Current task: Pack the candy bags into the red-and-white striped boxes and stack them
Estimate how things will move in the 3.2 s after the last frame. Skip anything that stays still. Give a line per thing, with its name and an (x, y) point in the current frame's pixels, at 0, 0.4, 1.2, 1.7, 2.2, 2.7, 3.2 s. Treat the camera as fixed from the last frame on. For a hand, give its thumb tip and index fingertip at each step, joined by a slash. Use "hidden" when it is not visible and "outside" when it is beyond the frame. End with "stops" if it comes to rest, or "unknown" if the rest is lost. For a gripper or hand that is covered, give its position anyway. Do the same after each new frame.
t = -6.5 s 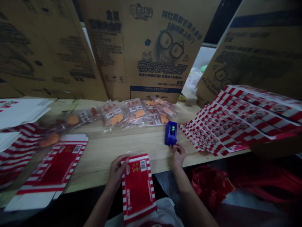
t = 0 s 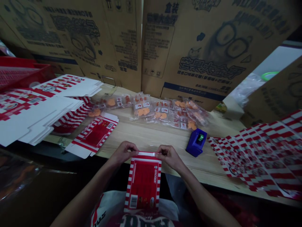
red-and-white striped box: (143, 183) (144, 184) (143, 181) (146, 176) (146, 178) (149, 184) (148, 185)
left hand: (140, 153)/(139, 154) (142, 154)/(138, 156) (141, 154)/(139, 154) (144, 154)/(141, 153) (145, 154)/(142, 153) (151, 156)/(149, 158) (152, 158)/(151, 159)
right hand: (155, 155)/(157, 157) (156, 155)/(158, 158) (174, 156)/(176, 150) (197, 146)/(199, 148) (200, 154)/(196, 155) (175, 152)/(175, 156) (152, 162)/(157, 157)

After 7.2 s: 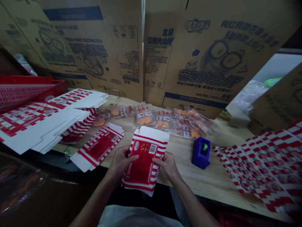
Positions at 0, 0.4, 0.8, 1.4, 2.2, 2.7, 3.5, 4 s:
red-and-white striped box: (145, 160) (153, 153) (147, 180) (150, 184) (150, 188) (151, 188) stops
left hand: (140, 156)/(139, 149) (142, 162)/(143, 164) (140, 156)/(138, 144) (142, 155)/(142, 156) (144, 160)/(145, 159) (144, 158)/(142, 162) (145, 163)/(145, 165) (146, 162)/(146, 160)
right hand: (152, 159)/(153, 155) (161, 149)/(161, 144) (157, 172)/(154, 164) (163, 158)/(161, 158) (160, 163)/(160, 163) (162, 161)/(162, 163) (210, 159)/(210, 160) (208, 163)/(199, 161)

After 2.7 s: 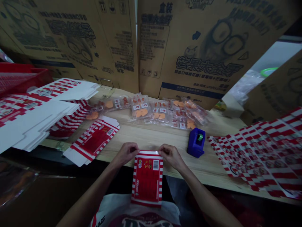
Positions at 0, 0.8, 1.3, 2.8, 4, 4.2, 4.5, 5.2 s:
red-and-white striped box: (148, 178) (149, 178) (149, 177) (135, 182) (136, 156) (133, 156) (128, 153) (135, 152)
clear bag of orange candy: (141, 108) (141, 108) (141, 108) (141, 108) (137, 109) (142, 121) (163, 134) (165, 147)
left hand: (140, 151)/(138, 154) (142, 155)/(141, 157) (142, 154)/(143, 152) (152, 160)/(153, 159) (137, 177)/(147, 145) (136, 174)/(140, 145) (135, 162)/(134, 139) (143, 165)/(143, 140)
right hand: (158, 152)/(158, 154) (204, 149)/(204, 150) (202, 152)/(194, 151) (156, 163)/(152, 161) (123, 117)/(123, 114) (133, 117)/(131, 118) (166, 120)/(159, 114) (161, 139)/(157, 137)

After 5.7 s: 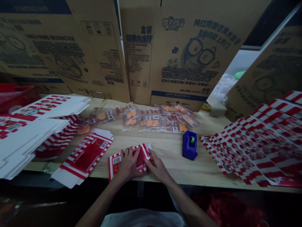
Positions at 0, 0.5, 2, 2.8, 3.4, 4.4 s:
red-and-white striped box: (130, 162) (142, 175) (141, 196) (139, 199) (139, 197) (141, 200)
left hand: (144, 171)/(139, 148) (140, 160)/(131, 145) (135, 168)/(131, 154) (134, 167)/(136, 167) (132, 164)/(131, 165) (140, 168)/(140, 168)
right hand: (146, 160)/(147, 150) (155, 156)/(161, 154) (151, 166)/(150, 172) (150, 166)/(146, 164) (147, 162)/(148, 162) (150, 169)/(152, 170)

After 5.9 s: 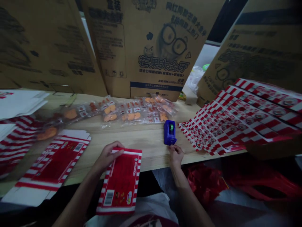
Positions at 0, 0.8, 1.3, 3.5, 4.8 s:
red-and-white striped box: (121, 180) (118, 191) (120, 186) hidden hidden
red-and-white striped box: (53, 165) (53, 165) (53, 165) (94, 147) (126, 162)
left hand: (125, 150)/(124, 152) (133, 162)/(132, 161) (130, 161)/(130, 160) (104, 158)/(87, 136) (117, 150)/(119, 149)
right hand: (170, 145)/(169, 148) (132, 165)/(136, 162) (138, 155)/(137, 158) (171, 140)/(172, 126) (134, 150)/(131, 146)

